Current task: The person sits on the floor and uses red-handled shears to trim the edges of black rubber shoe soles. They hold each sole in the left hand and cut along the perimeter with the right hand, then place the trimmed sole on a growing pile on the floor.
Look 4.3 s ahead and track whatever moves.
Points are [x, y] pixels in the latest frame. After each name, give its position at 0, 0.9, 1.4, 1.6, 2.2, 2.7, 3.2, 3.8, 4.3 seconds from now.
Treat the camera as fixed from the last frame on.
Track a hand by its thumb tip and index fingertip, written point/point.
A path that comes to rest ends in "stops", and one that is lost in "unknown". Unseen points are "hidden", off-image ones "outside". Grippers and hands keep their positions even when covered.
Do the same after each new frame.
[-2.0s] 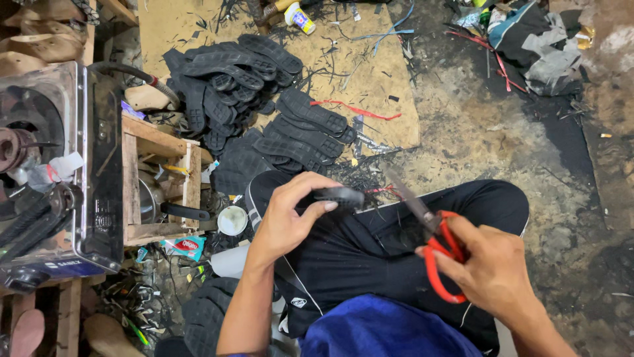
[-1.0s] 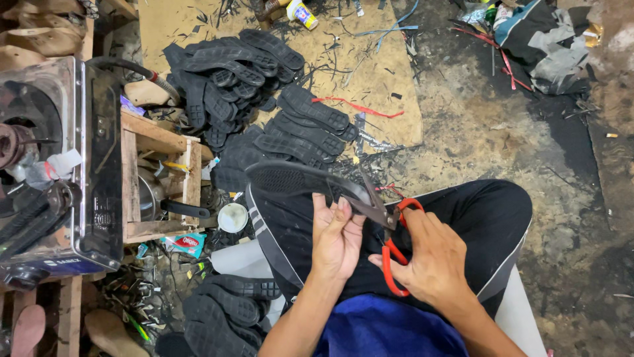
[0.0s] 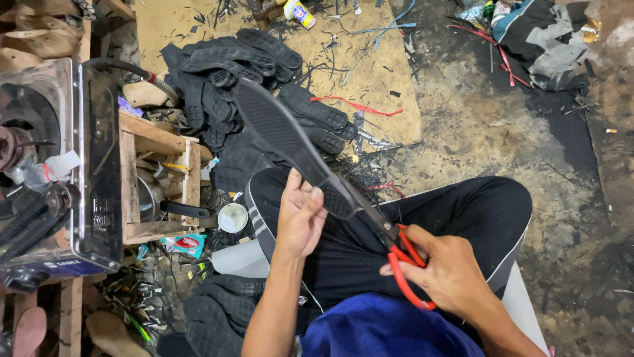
red-handled shears: [387, 236] [389, 235] [397, 237] [414, 221] [394, 238] [391, 229] [388, 230] [391, 232] [394, 234]
black rubber shoe sole: [294, 147] [293, 153] [302, 164] [325, 180] [336, 201] [343, 209] [340, 210] [344, 217] [343, 217]
left hand: [325, 194]/[310, 154] [322, 190]/[303, 152] [329, 195]/[313, 156] [356, 214]/[335, 169] [333, 197]/[319, 166] [348, 214]/[338, 180] [334, 201]/[325, 181] [341, 208]/[334, 186] [341, 211]/[337, 187]
right hand: [382, 269]/[402, 236] [386, 263]/[408, 240] [398, 263]/[408, 239] [404, 244]/[406, 233] [386, 269]/[404, 236] [379, 263]/[402, 227] [379, 266]/[402, 228] [381, 265]/[403, 229] [386, 264]/[409, 248]

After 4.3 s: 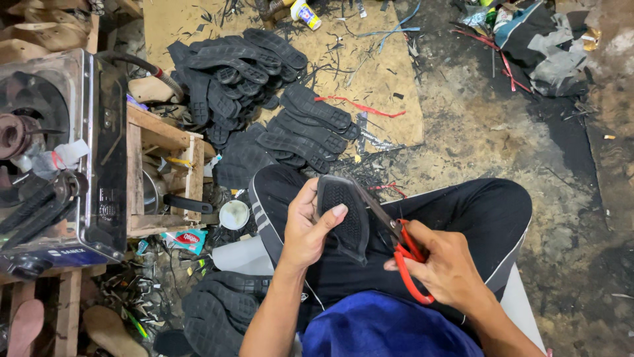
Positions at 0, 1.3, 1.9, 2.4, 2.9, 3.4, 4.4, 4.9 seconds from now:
red-handled shears: [395, 233] [479, 230] [397, 244] [385, 220] [384, 214] [402, 210] [386, 223] [396, 230]
black rubber shoe sole: [346, 215] [338, 210] [331, 199] [316, 173] [309, 158] stops
left hand: [344, 208]/[340, 185] [318, 179]/[305, 177] [348, 212]/[336, 189] [341, 195]/[324, 167] [335, 186]/[322, 162] [329, 182]/[324, 162] [341, 205]/[334, 175] [341, 202]/[317, 152]
right hand: [388, 262]/[410, 248] [467, 255]/[461, 249] [384, 276]/[407, 235] [369, 256]/[396, 215] [367, 253]/[394, 213] [388, 233]/[408, 230] [379, 256]/[396, 221] [390, 253]/[409, 248]

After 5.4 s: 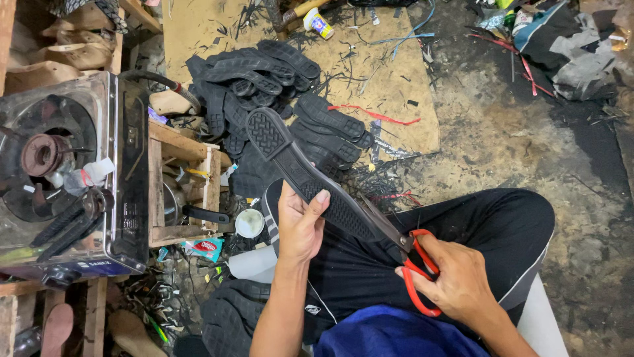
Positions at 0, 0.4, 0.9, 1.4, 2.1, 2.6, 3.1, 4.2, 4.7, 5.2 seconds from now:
red-handled shears: [404, 245] [408, 244] [410, 245] [424, 229] [417, 223] [430, 226] [433, 227] [432, 223] [443, 226] [435, 219]
black rubber shoe sole: [309, 178] [315, 179] [330, 189] [347, 201] [374, 214] [364, 187] [360, 198] [354, 234] [352, 237] [355, 241]
left hand: [326, 194]/[312, 167] [334, 196]/[319, 165] [332, 195]/[328, 174] [339, 209]/[349, 210] [349, 203]/[359, 187] [365, 209]/[352, 178] [355, 215]/[350, 194] [348, 237]/[356, 208] [342, 239]/[354, 213] [346, 244]/[360, 218]
right hand: [400, 272]/[415, 242] [401, 271]/[418, 248] [401, 269]/[415, 240] [415, 247]/[410, 242] [394, 252]/[398, 231] [409, 249]/[409, 234] [415, 245]/[414, 235] [433, 257]/[461, 222] [451, 260]/[468, 220] [449, 249]/[464, 214]

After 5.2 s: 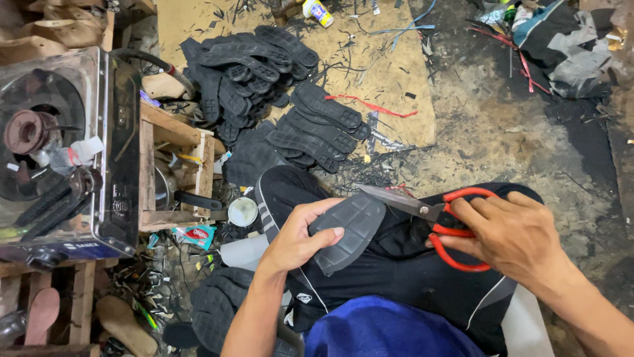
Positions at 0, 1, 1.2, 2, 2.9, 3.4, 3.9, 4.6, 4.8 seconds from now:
red-handled shears: [429, 211] [414, 223] [415, 222] [400, 233] [412, 232] [406, 226] [405, 219] [457, 215] [456, 212]
black rubber shoe sole: [349, 230] [327, 183] [335, 202] [324, 204] [335, 198] [299, 223] [217, 319] hidden hidden
left hand: [340, 233]/[355, 208] [337, 213]/[336, 177] [352, 218]/[314, 164] [343, 217]/[313, 168] [363, 226]/[342, 179] [303, 237]/[309, 226] [250, 263]/[235, 249] [345, 112]/[358, 95] [351, 106]/[361, 82]
right hand: [442, 241]/[458, 207] [404, 251]/[414, 232] [403, 253]/[423, 230] [392, 264]/[423, 239] [404, 255]/[419, 247] [399, 247]/[410, 237] [398, 236]/[402, 231] [439, 215]/[443, 216] [438, 212]/[444, 211]

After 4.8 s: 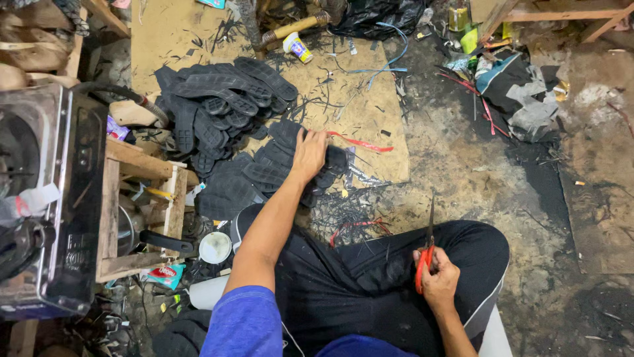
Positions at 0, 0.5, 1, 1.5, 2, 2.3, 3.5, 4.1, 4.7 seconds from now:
red-handled shears: [429, 246] [428, 239] [432, 236] [419, 242] [388, 275] [383, 281] [377, 289] [377, 291] [378, 296]
black rubber shoe sole: [307, 147] [310, 145] [309, 146] [325, 203] [285, 222] [293, 224] [306, 239] [308, 238] [316, 245]
left hand: [330, 140]/[339, 118] [331, 152]/[347, 120] [344, 131]/[348, 121] [326, 194]/[303, 161] [298, 224]/[272, 193] [305, 232]/[280, 198] [317, 248]/[296, 208] [319, 254]/[304, 213] [316, 248]/[313, 215]
right hand: [413, 246]/[418, 245] [412, 238]/[417, 237] [417, 234]/[422, 234] [410, 246]/[401, 245] [380, 300]/[396, 279] [375, 308]/[392, 279] [371, 316]/[384, 286] [368, 316]/[381, 287] [376, 322]/[383, 311]

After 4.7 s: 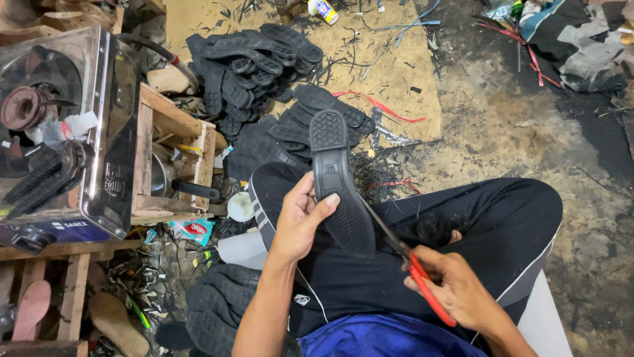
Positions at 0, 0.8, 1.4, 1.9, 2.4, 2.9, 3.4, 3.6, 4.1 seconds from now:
red-handled shears: [406, 256] [407, 255] [405, 254] [402, 243] [403, 251] [399, 234] [401, 254] [416, 240] [397, 230]
black rubber shoe sole: [339, 186] [352, 219] [356, 230] [363, 243] [362, 246] [372, 249] [368, 239] [356, 241] [359, 243]
left hand: [340, 199]/[337, 168] [345, 207]/[336, 175] [348, 212]/[333, 168] [359, 225]/[350, 180] [348, 217]/[335, 181] [360, 224]/[352, 190] [346, 205]/[347, 184] [328, 193]/[334, 176] [343, 207]/[340, 189]
right hand: [404, 281]/[411, 271] [404, 275]/[408, 272] [402, 275]/[409, 272] [403, 264]/[413, 251] [403, 270]/[400, 258] [403, 258]/[413, 235] [395, 291]/[390, 275] [404, 261]/[407, 258] [395, 258]/[414, 227]

